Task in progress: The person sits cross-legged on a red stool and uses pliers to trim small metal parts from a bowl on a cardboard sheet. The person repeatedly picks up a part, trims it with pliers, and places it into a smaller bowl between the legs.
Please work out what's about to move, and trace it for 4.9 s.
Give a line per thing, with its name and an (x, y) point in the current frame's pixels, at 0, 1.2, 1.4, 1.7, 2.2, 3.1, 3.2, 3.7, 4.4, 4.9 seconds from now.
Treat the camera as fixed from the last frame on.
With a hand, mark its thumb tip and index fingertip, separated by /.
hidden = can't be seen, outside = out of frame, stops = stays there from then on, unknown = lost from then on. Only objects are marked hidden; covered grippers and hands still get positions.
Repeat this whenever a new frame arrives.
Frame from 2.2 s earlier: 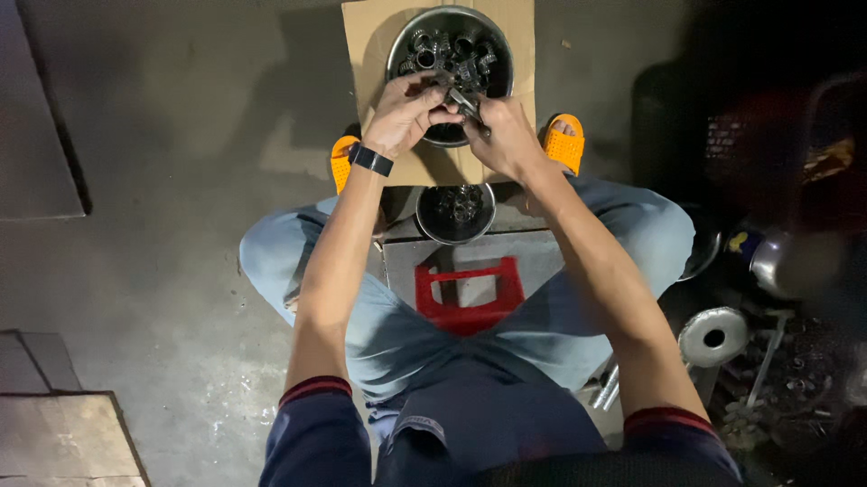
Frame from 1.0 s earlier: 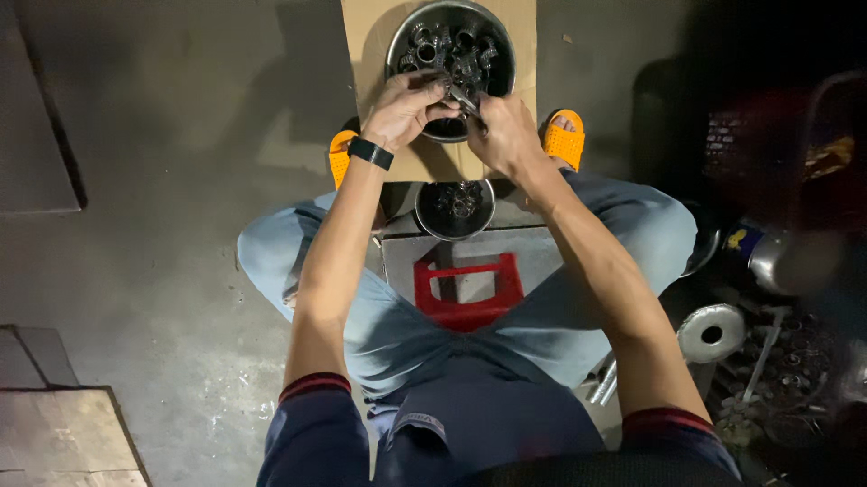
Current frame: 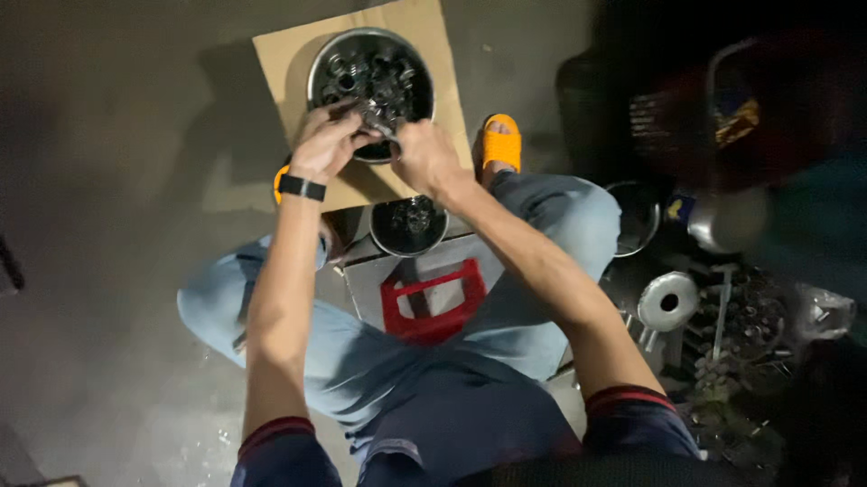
left hand: (365, 115)/(369, 106) (357, 103)/(369, 89) (358, 104)/(367, 92) (359, 105)/(372, 95) (362, 116)/(371, 100) (362, 112)/(368, 105) (361, 114)/(367, 105) (364, 116)/(367, 110) (364, 117)/(369, 105) (362, 119)/(370, 101)
right hand: (400, 154)/(404, 151) (396, 136)/(410, 144) (398, 135)/(405, 140) (401, 135)/(410, 141) (400, 139)/(397, 138) (404, 137)/(402, 140) (401, 138)/(407, 145) (408, 140)/(408, 148) (404, 140)/(401, 150) (396, 140)/(401, 145)

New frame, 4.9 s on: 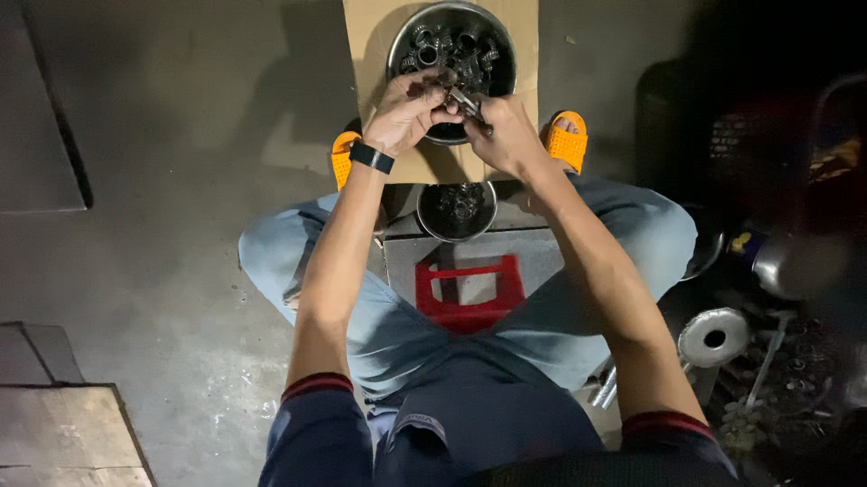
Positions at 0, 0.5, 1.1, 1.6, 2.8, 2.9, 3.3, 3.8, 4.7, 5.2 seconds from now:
metal pliers: (469, 107) (468, 111) (558, 73) (585, 54) hidden hidden (576, 89) (549, 104) (479, 113) (479, 119)
small ribbed metal ring: (443, 85) (442, 87) (425, 74) (432, 62) (464, 206) hidden hidden hidden hidden hidden
left hand: (443, 93)/(454, 76) (445, 94)/(448, 82) (436, 69)/(430, 64) (424, 59)/(447, 53) (472, 205)/(470, 198) (466, 197)/(464, 190) (411, 80)/(406, 75) (436, 91)/(425, 72) (462, 113)/(459, 82) (447, 106)/(459, 92)
right hand: (473, 120)/(476, 126) (483, 121)/(476, 122) (557, 98)/(562, 116) (572, 69)/(560, 83) unknown

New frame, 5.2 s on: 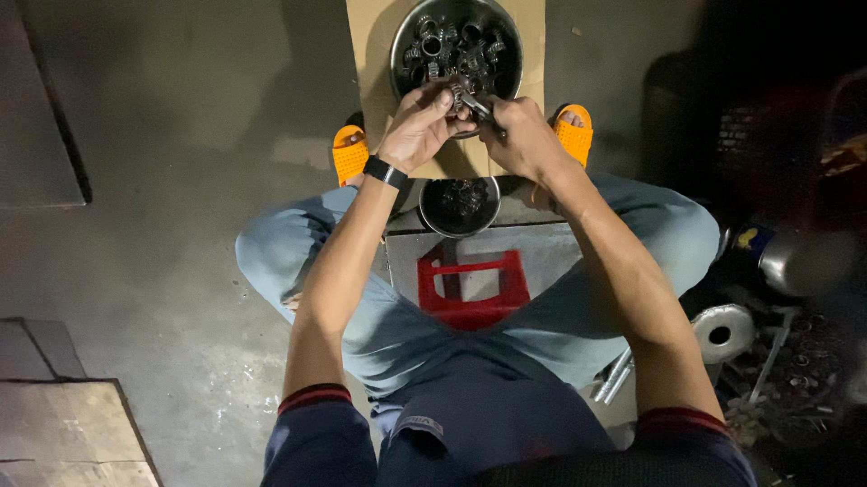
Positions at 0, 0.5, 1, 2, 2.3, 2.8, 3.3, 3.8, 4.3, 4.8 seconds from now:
left hand: (450, 99)/(462, 84) (446, 96)/(459, 86) (446, 97)/(452, 85) (446, 96)/(450, 89) (445, 100)/(448, 96) (446, 101)/(450, 90) (449, 101)/(453, 89) (451, 99)/(453, 92) (449, 99)/(452, 95) (444, 98)/(446, 85)

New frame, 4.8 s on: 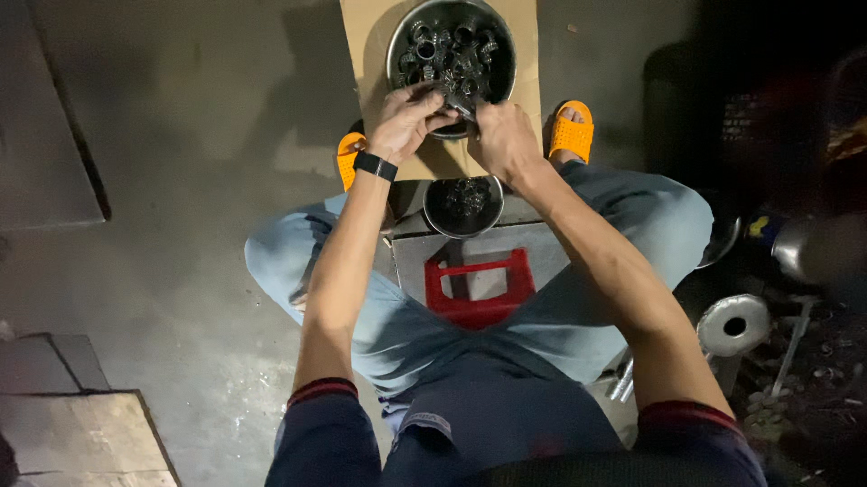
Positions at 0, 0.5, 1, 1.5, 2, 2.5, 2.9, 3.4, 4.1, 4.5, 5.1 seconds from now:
metal pliers: (467, 114) (467, 114) (473, 110) (484, 118) (491, 119) (480, 106) (479, 107) (481, 105) (477, 104) (477, 106) (475, 111)
small ribbed metal ring: (443, 95) (442, 95) (448, 92) (454, 97) (462, 99) (452, 94) (453, 96) (451, 90) stops
left hand: (440, 99)/(442, 87) (440, 99)/(441, 95) (447, 97)/(454, 89) (454, 105)/(463, 95) (459, 104)/(468, 90) (446, 98)/(455, 92) stops
right hand: (481, 132)/(484, 131) (479, 124)/(477, 124) (479, 122)/(489, 119) (485, 133)/(503, 133) (494, 134)/(503, 127) (487, 117)/(502, 119) (475, 113)/(490, 117) (487, 112)/(496, 112) (487, 115)/(496, 115) (477, 114)/(478, 123) (470, 119)/(481, 120)

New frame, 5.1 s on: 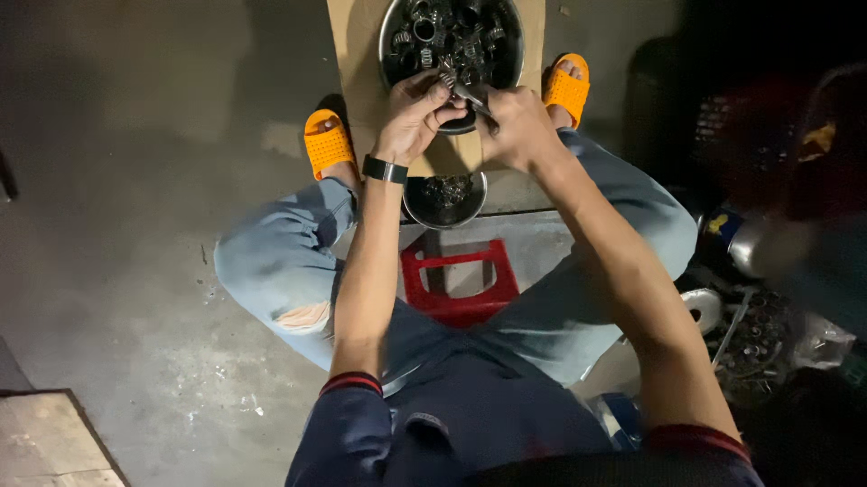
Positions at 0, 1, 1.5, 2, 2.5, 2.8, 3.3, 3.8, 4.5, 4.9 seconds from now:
right hand: (473, 116)/(484, 117) (482, 124)/(498, 124) (495, 133)/(501, 139) (488, 115)/(487, 123) (478, 123)/(489, 131) (470, 118)/(483, 129) (485, 116)/(487, 127) (479, 116)/(493, 120) (480, 123)/(486, 130) (500, 103)/(497, 112)

